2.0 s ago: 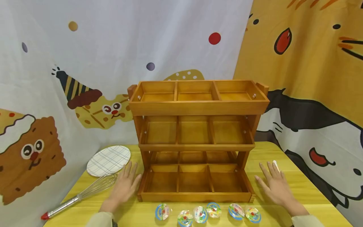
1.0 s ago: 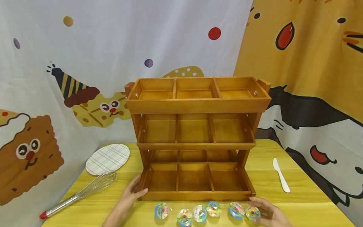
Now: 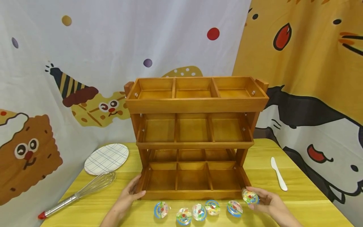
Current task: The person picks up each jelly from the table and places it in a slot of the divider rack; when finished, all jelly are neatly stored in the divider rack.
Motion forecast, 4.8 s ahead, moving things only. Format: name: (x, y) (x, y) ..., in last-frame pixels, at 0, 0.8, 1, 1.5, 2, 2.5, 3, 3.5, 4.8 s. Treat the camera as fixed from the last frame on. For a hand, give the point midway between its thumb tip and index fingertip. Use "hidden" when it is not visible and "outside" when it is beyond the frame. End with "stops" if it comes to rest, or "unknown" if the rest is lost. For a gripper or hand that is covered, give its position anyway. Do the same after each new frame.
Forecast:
small jelly cup: (250, 197) (176, 168) (161, 172) (155, 175) stops
small jelly cup: (234, 209) (234, 209) (234, 209) (234, 209) (234, 209) (234, 209) (234, 208) (234, 208) (219, 176)
right hand: (249, 197) (175, 167) (160, 172) (152, 176) (153, 174) (160, 168) (202, 184) (232, 201) (218, 176)

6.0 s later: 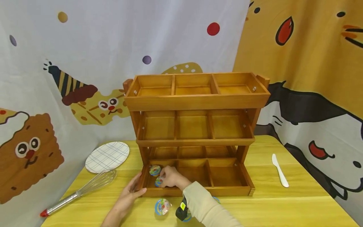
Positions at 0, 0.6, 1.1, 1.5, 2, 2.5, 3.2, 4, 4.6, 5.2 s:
small jelly cup: (216, 201) (216, 201) (216, 201) (216, 201) (213, 204) (213, 204) (211, 195) (187, 168) stops
right hand: (160, 183) (166, 175) (196, 184) (215, 194) (213, 203) (213, 205) (211, 196) (186, 170) (184, 170) (189, 166)

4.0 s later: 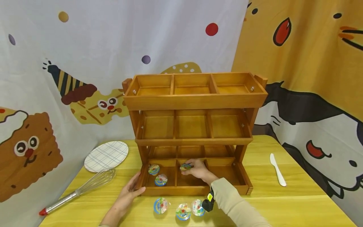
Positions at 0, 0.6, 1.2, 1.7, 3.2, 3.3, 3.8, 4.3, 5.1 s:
small jelly cup: (198, 207) (198, 207) (198, 207) (198, 207) (198, 177) (196, 175) (192, 179) stops
right hand: (185, 169) (183, 169) (187, 165) (197, 204) (197, 179) (195, 177) (190, 182) (193, 179) (184, 210)

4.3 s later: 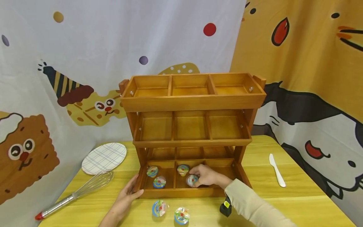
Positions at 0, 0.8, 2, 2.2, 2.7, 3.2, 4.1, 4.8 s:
small jelly cup: (181, 216) (181, 216) (197, 198) (211, 173) (213, 169) stops
right hand: (191, 181) (183, 212) (196, 200) (209, 175) (212, 170) (211, 170) (196, 179) (157, 211)

